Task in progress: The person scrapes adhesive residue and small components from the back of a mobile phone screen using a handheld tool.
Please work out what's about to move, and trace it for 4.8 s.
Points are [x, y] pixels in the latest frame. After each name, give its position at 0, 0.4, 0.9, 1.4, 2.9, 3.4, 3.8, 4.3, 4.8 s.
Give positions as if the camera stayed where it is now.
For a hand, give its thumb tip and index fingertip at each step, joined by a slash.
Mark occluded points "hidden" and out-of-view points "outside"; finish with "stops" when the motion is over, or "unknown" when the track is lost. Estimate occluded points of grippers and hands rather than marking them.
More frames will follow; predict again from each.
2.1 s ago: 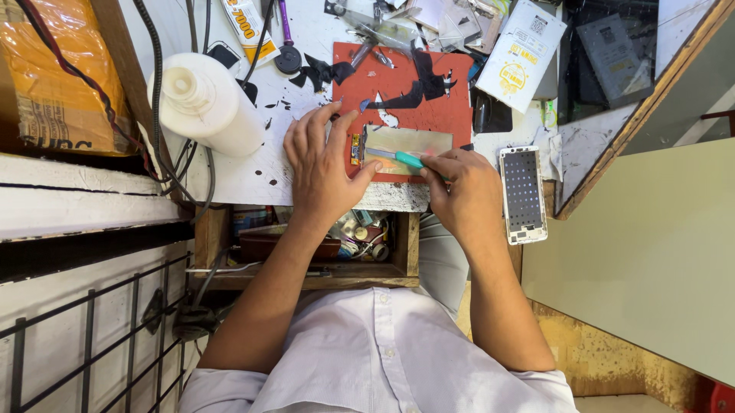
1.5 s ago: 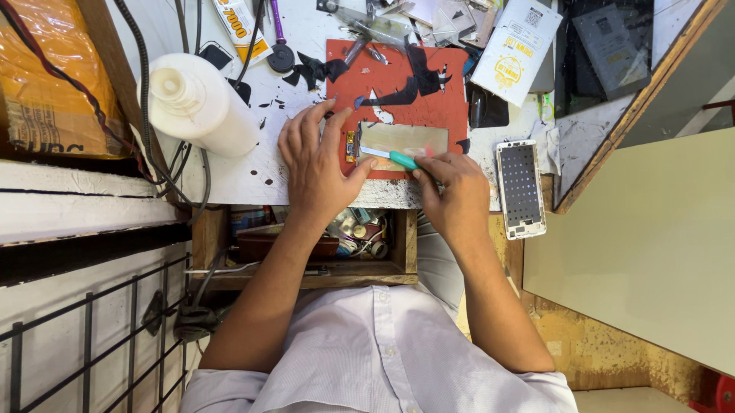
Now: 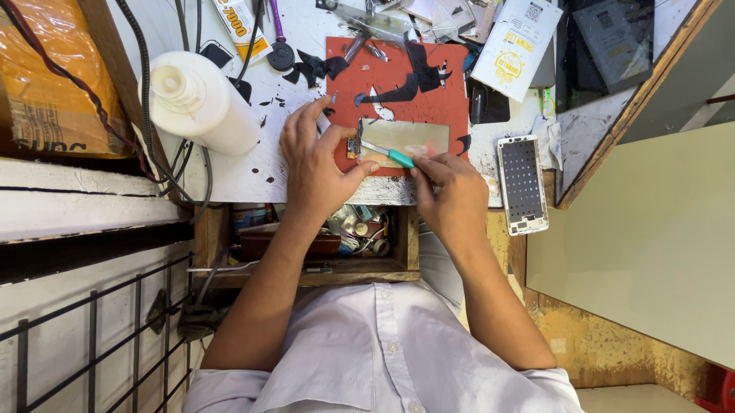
green-handled scraper blade: [401, 158] [402, 154] [403, 157] [403, 146] [404, 149] [432, 140] [407, 146] [409, 150] [406, 160]
left hand: [374, 170]/[352, 138] [375, 169]/[351, 144] [375, 168]/[351, 142] [376, 170]/[352, 145] [358, 156]/[349, 145] [357, 155]/[350, 144] [359, 155]/[352, 142] [366, 152]/[347, 132] [383, 164]/[360, 151]
right hand: [416, 170]/[416, 158] [416, 166]/[418, 154] [419, 168]/[420, 160] [419, 153]/[421, 152] [414, 158]/[418, 150] [438, 158]/[440, 146] [414, 168]/[417, 155] [415, 172]/[417, 159] [413, 182]/[413, 168]

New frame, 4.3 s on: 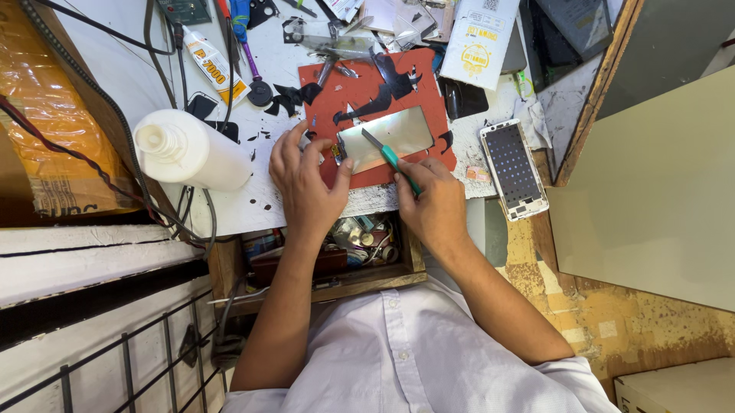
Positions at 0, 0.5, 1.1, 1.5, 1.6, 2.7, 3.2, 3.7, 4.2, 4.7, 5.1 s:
green-handled scraper blade: [390, 156] [389, 166] [403, 158] [401, 160] [401, 160] [413, 174] [423, 173] [442, 157] [442, 165] [398, 171] [397, 160]
left hand: [351, 165]/[331, 149] [369, 173]/[345, 164] [380, 184]/[364, 166] [379, 185]/[365, 167] [379, 185]/[364, 167] [356, 174]/[340, 137] stops
right hand: [400, 176]/[400, 163] [400, 186]/[398, 172] [415, 178]/[414, 166] [415, 178]/[412, 169] [414, 180]/[412, 169] [427, 193]/[424, 184] [436, 195]/[436, 186] [451, 175]/[452, 165] [451, 181]/[446, 171] [413, 183]/[410, 170] [409, 178]/[405, 169]

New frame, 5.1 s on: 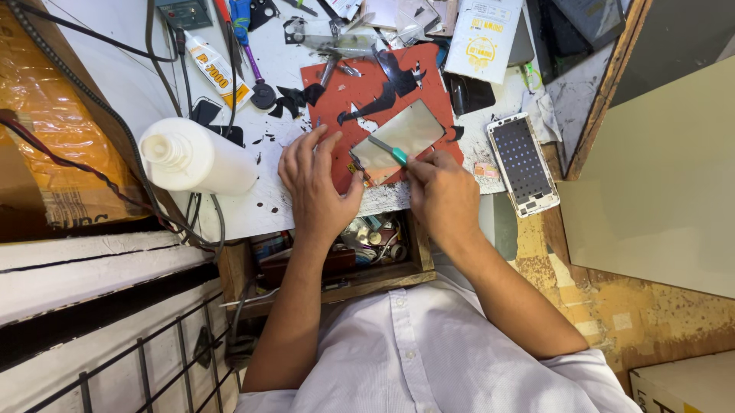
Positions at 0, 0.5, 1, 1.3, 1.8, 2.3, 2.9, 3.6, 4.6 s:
green-handled scraper blade: [399, 155] [382, 166] [383, 163] [384, 160] [407, 148] [386, 163] [390, 162] [429, 151] [457, 127]
right hand: [411, 173]/[407, 164] [398, 185]/[393, 176] [399, 180]/[392, 169] [398, 175]/[393, 171] [418, 166]/[418, 157] [399, 183]/[394, 169] [403, 179]/[400, 167] [444, 171]/[442, 157] [464, 148]/[465, 137]

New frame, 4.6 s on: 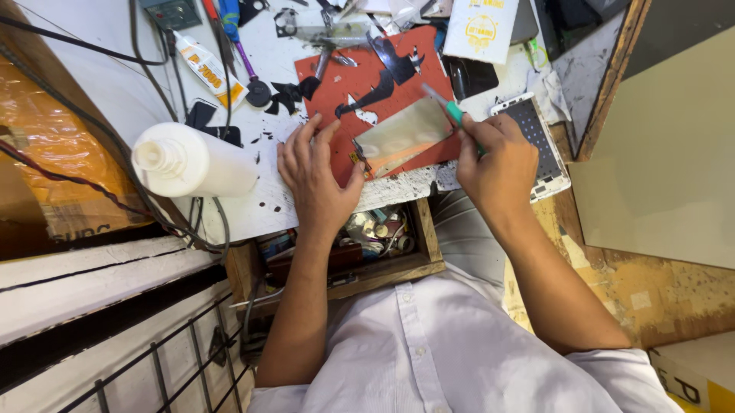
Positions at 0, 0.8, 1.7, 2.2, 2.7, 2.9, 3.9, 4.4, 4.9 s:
green-handled scraper blade: [454, 111] [392, 150] [389, 153] [393, 147] [406, 145] [434, 128] [437, 142] [432, 107] [395, 110]
left hand: [360, 167]/[334, 125] [357, 167]/[333, 124] [358, 168]/[334, 124] [360, 166]/[334, 122] [358, 166]/[333, 122] [360, 165]/[335, 123] [357, 164]/[334, 124] [380, 175]/[342, 133] [368, 169]/[325, 129]
right hand: [462, 132]/[462, 120] [409, 164]/[403, 157] [410, 166]/[405, 158] [410, 161]/[407, 156] [427, 159]/[419, 150] [443, 144]/[438, 137] [459, 148]/[456, 136] [446, 126]/[439, 105] [425, 154]/[405, 98]

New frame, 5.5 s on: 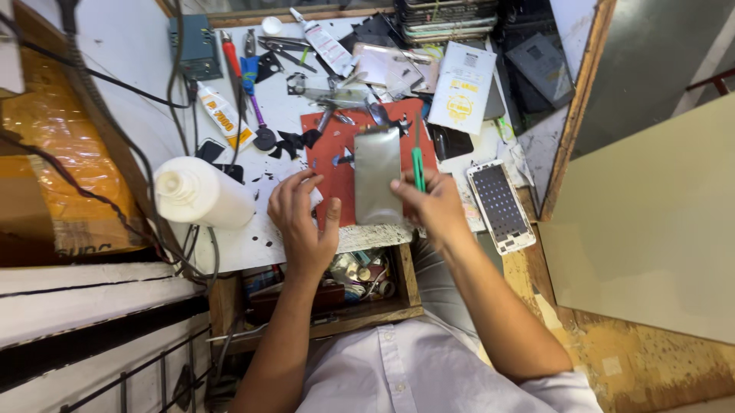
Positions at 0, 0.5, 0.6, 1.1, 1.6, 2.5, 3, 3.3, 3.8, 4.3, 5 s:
green-handled scraper blade: [418, 164] [416, 198] [426, 189] [374, 212] [393, 189] [414, 205] [412, 205] [416, 204] [416, 206] [415, 204] [422, 207]
silver-backed phone screen: [378, 176] [355, 199] [353, 200] [355, 199] [355, 201] [359, 196] stops
left hand: [339, 199]/[319, 178] [351, 208]/[324, 185] [354, 213]/[327, 186] [366, 228]/[326, 177] [365, 227]/[328, 176] [367, 228]/[340, 193] stops
right hand: [396, 186]/[401, 184] [397, 217]/[395, 207] [417, 208]/[415, 191] [394, 226]/[384, 210] [404, 214]/[396, 198] [427, 222]/[423, 208] [423, 221]/[421, 210] [430, 220]/[428, 210] [425, 220]/[424, 214] [424, 224]/[422, 213] [435, 225]/[432, 211]

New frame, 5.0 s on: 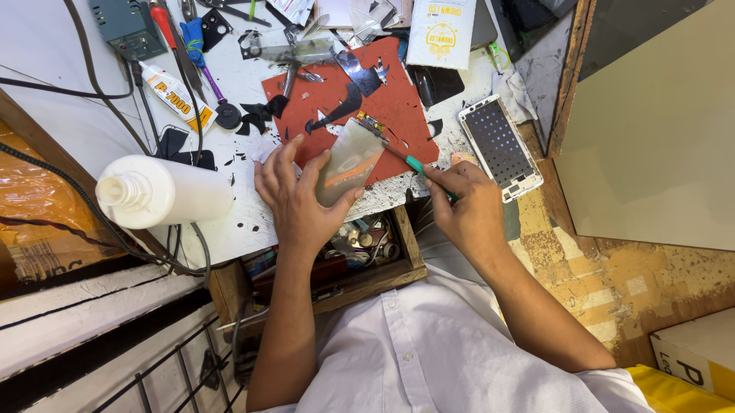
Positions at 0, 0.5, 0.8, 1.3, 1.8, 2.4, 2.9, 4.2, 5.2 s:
green-handled scraper blade: [415, 164] [415, 150] [410, 161] [415, 147] [410, 153] [405, 157] [407, 162] [420, 147] [425, 145]
right hand: [431, 182]/[426, 168] [425, 176]/[423, 158] [422, 180]/[420, 165] [426, 168]/[424, 152] [423, 174]/[420, 160] [419, 176]/[416, 161] [421, 178]/[419, 163] [430, 167]/[430, 149] [435, 162]/[436, 145]

